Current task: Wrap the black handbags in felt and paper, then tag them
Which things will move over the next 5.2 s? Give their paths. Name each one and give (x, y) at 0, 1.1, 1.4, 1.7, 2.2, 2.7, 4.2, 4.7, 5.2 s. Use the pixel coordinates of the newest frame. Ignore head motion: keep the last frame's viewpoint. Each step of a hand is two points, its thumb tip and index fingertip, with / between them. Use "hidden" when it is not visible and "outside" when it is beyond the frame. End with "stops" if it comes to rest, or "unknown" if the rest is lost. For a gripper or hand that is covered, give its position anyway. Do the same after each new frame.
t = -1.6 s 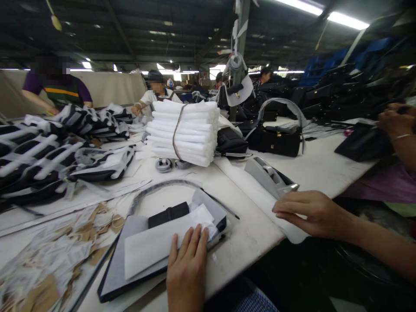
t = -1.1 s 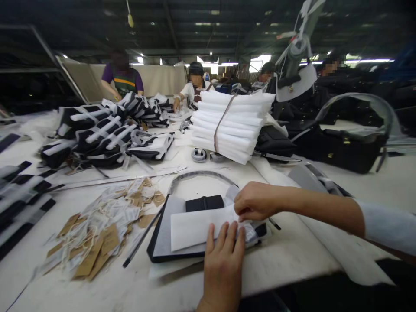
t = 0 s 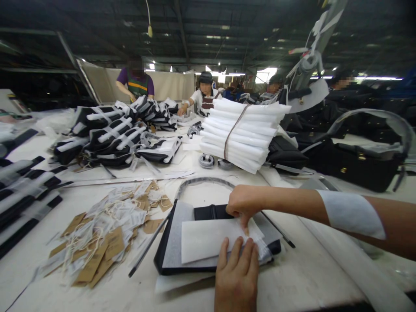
black handbag with wrapped handle: (216, 231) (216, 231) (216, 231) (216, 231) (216, 231) (216, 231) (222, 224) (228, 224) (228, 225)
white foam felt sheet: (216, 238) (216, 238) (216, 238) (216, 238) (216, 238) (216, 238) (225, 223) stops
translucent paper strip: hidden hidden hidden hidden hidden hidden hidden (331, 225) (305, 257)
left hand: (258, 264)/(259, 247) (262, 266)/(261, 249) (261, 263)/(262, 247) (261, 265)/(261, 248) (257, 263)/(261, 248) (196, 262)/(210, 243) (198, 255)/(212, 239) (198, 255)/(212, 239) (199, 253)/(209, 234)
right hand: (245, 235)/(240, 218) (247, 236)/(223, 203) (240, 223)/(222, 207) (231, 214)/(227, 210) (246, 229)/(233, 218) (251, 245)/(237, 231) (347, 258)/(329, 241) (362, 251)/(360, 256) (309, 298)/(300, 289)

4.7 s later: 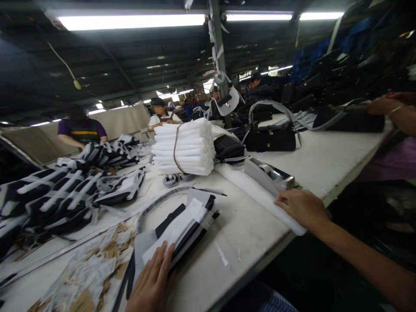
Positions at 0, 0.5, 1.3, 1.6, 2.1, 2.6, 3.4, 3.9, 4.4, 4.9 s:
black handbag with wrapped handle: (179, 229) (175, 229) (168, 214) (181, 218) (196, 234) stops
white foam felt sheet: (180, 228) (175, 229) (164, 209) (178, 213) (193, 237) stops
translucent paper strip: (260, 191) (243, 223) (219, 264) (208, 283) (172, 213) (174, 216) (170, 246) (182, 255) (189, 267) (184, 242)
left hand: (167, 269)/(170, 248) (167, 267)/(167, 245) (159, 248)/(154, 230) (174, 250)/(176, 232) (200, 261)/(206, 247) (203, 256)/(207, 248) (195, 264)/(201, 258) (192, 274)/(193, 261) (185, 276)/(187, 256) (188, 279)/(195, 257)
right hand: (278, 199)/(280, 203) (247, 252)/(246, 249) unknown

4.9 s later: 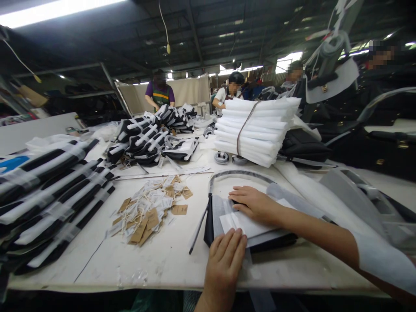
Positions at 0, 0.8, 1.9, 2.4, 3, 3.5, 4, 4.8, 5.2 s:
translucent paper strip: (233, 218) (236, 225) (251, 290) (256, 277) (244, 260) (251, 286) (251, 284) (258, 299) (258, 302)
left hand: (238, 252)/(246, 238) (236, 252)/(246, 238) (231, 254)/(246, 237) (236, 252)/(245, 238) (237, 252)/(245, 238) (238, 251)/(245, 237) (233, 251)/(244, 236) (249, 268)/(244, 234) (232, 253)/(246, 241)
right hand: (234, 207)/(228, 202) (227, 201)/(219, 198) outside/(247, 311) (264, 272)/(253, 260) (226, 205)/(229, 212) (278, 291)/(258, 274) outside/(250, 308) (246, 246)/(244, 243) (270, 270)/(250, 263)

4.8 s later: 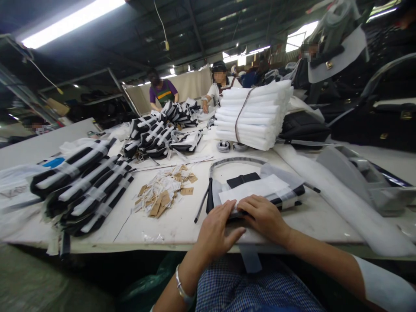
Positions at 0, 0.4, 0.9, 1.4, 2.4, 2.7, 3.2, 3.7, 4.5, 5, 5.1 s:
translucent paper strip: (247, 247) (247, 249) (250, 259) (243, 218) (234, 201) stops
left hand: (242, 228)/(236, 203) (229, 218)/(239, 208) (228, 218)/(239, 208) (230, 217)/(236, 210) (230, 214)/(236, 209) stops
right hand: (240, 214)/(238, 211) (258, 229)/(242, 223) (256, 256)/(244, 253) (248, 209)/(235, 212) (227, 192)/(228, 186) (256, 180)/(255, 176) (400, 150)/(390, 164) (393, 154)/(384, 166) outside/(413, 213) (275, 206)/(273, 208) (244, 202)/(244, 204)

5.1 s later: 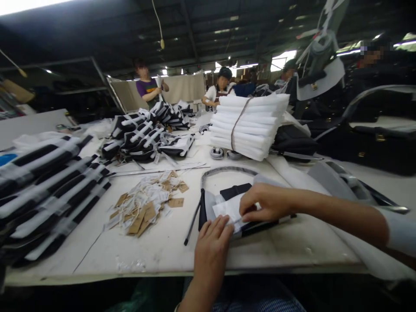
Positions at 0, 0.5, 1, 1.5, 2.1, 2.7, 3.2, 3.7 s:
right hand: (247, 221)/(245, 223) (229, 217)/(229, 217) (229, 215)/(230, 214) (229, 213)/(229, 212) (228, 216)/(227, 207) (225, 217)/(225, 198) (220, 205)/(220, 196) (216, 203)/(211, 193)

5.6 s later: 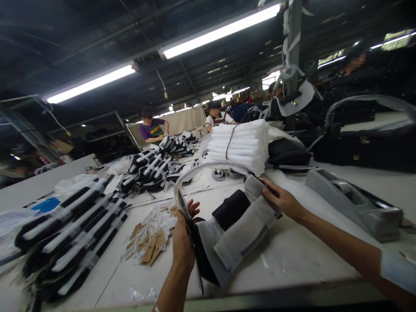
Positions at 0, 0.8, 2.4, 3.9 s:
black handbag with wrapped handle: (235, 227) (250, 228) (252, 240) (247, 256)
white foam felt sheet: (247, 231) (269, 233) (272, 252) (262, 264)
coiled strap in white wrapping: (218, 174) (219, 175) (231, 198) (224, 196)
left hand: (178, 211)/(190, 204) (220, 177)/(219, 175) (238, 182)/(236, 184) (213, 179)/(224, 190)
right hand: (265, 190)/(260, 180) (268, 192)/(267, 183) (259, 178)/(244, 187) (228, 175)/(220, 176)

